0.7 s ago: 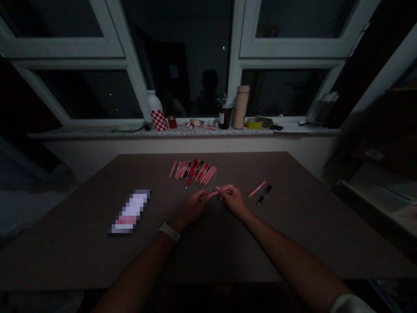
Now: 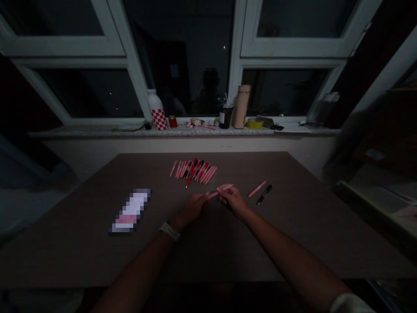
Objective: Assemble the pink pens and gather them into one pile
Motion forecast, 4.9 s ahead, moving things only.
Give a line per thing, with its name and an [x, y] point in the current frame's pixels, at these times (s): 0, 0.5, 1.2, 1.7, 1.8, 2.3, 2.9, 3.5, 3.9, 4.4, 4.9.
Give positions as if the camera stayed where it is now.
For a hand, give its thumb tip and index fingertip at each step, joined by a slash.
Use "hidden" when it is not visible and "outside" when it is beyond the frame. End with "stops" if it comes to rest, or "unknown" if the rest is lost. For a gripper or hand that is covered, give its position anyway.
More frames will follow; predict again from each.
pink pen barrel: [225, 188] [226, 186] [227, 186] [227, 186] [227, 186] [227, 186] [234, 183] [239, 181] [242, 181] [241, 181] [235, 182]
pink pen grip section: [212, 195] [213, 193] [214, 192] [211, 194] [212, 193] [213, 192] [204, 193] [202, 194] [202, 193] [201, 192] [202, 196]
left hand: [208, 193]/[209, 206] [211, 194]/[210, 197] [210, 193]/[210, 197] [212, 196]/[210, 197] [211, 195]/[210, 199] [211, 194]/[211, 196] [208, 193]/[208, 193] [207, 194]/[207, 193] stops
right hand: [218, 189]/[219, 191] [219, 187]/[219, 190] [219, 186]/[219, 189] [219, 186]/[219, 189] [219, 187]/[219, 189] [220, 186]/[220, 189] [224, 182]/[226, 185] [230, 179]/[231, 182] [233, 178]/[233, 181] [231, 179]/[232, 182] [227, 182]/[229, 184]

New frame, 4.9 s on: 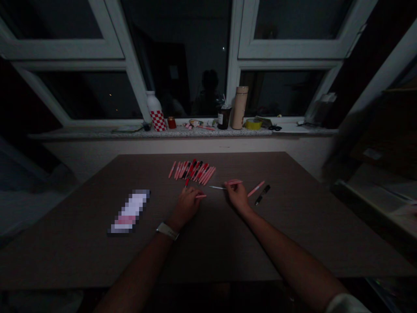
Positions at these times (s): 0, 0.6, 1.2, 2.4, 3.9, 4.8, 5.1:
pink pen barrel: [234, 183] [229, 186] [228, 188] [225, 187] [228, 181] stops
left hand: [203, 196]/[204, 196] [205, 196]/[204, 196] [204, 192]/[202, 193] [209, 198]/[208, 190] [207, 199]/[208, 196] [206, 198]/[208, 193] [220, 223]/[213, 215]
right hand: [226, 182]/[228, 184] [223, 191]/[223, 192] [223, 192]/[224, 194] [222, 192]/[222, 191] [223, 188]/[234, 171] [224, 187]/[233, 176] [224, 187]/[233, 176]

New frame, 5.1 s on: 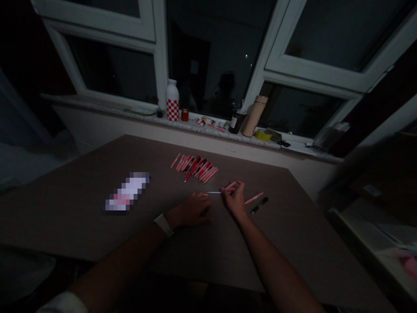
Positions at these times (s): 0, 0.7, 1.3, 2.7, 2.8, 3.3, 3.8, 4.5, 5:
pink pen barrel: [231, 185] [224, 186] [221, 188] hidden hidden [223, 188] stops
thin white pen refill: [215, 192] [215, 193] [220, 193] [231, 189] [232, 189] [245, 189] stops
left hand: [214, 223]/[208, 213] [206, 198]/[202, 196] [199, 184]/[198, 183] [198, 198]/[196, 197] [197, 195]/[197, 196] [203, 194]/[201, 196] [199, 188]/[197, 192] [191, 193]/[189, 193] [192, 195]/[188, 195]
right hand: [224, 189]/[234, 180] [220, 192]/[226, 180] [219, 193]/[219, 191] [224, 187]/[224, 185] [221, 190]/[219, 189] [208, 198]/[204, 196] [209, 197]/[206, 198] [210, 196]/[208, 195] [207, 197]/[206, 193]

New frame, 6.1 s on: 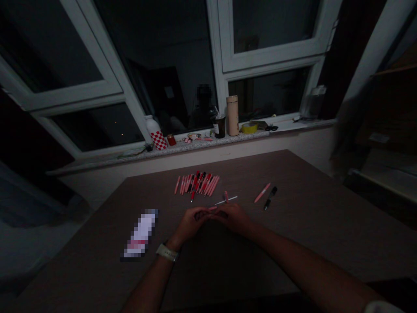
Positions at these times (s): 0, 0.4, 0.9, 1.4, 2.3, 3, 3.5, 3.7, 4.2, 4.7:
left hand: [211, 216]/[212, 214] [211, 216]/[212, 214] [212, 217]/[212, 215] [212, 216]/[211, 214] [213, 216]/[216, 215] [211, 212]/[214, 211] [212, 214]/[213, 214] [211, 212]/[213, 212] [208, 209]/[208, 210] [198, 206]/[198, 201]

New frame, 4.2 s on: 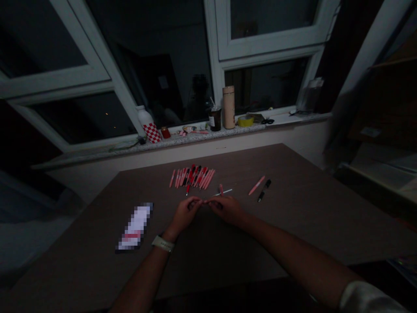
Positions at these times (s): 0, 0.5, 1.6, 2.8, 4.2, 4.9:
thin white pen refill: [223, 192] [223, 192] [223, 192] [214, 196] [202, 202] [203, 202]
left hand: [203, 202]/[203, 203] [193, 199]/[193, 195] [197, 200]/[198, 196] [204, 204]/[205, 200] [204, 202]/[204, 202] [203, 203]/[204, 204]
right hand: [212, 206]/[206, 203] [211, 207]/[206, 205] [212, 205]/[208, 200] [220, 198]/[218, 196] [213, 200]/[213, 199] [214, 202]/[211, 200]

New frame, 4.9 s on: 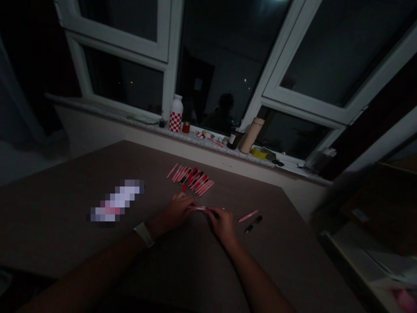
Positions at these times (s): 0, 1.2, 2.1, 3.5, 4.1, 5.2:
left hand: [196, 209]/[195, 209] [194, 201]/[195, 205] [193, 208]/[196, 206] [188, 205]/[187, 205] [189, 201]/[188, 201] [193, 202]/[193, 199]
right hand: [206, 212]/[204, 209] [214, 205]/[215, 201] [215, 204]/[212, 199] [216, 210]/[214, 203] [217, 210]/[216, 208] [214, 208]/[216, 209]

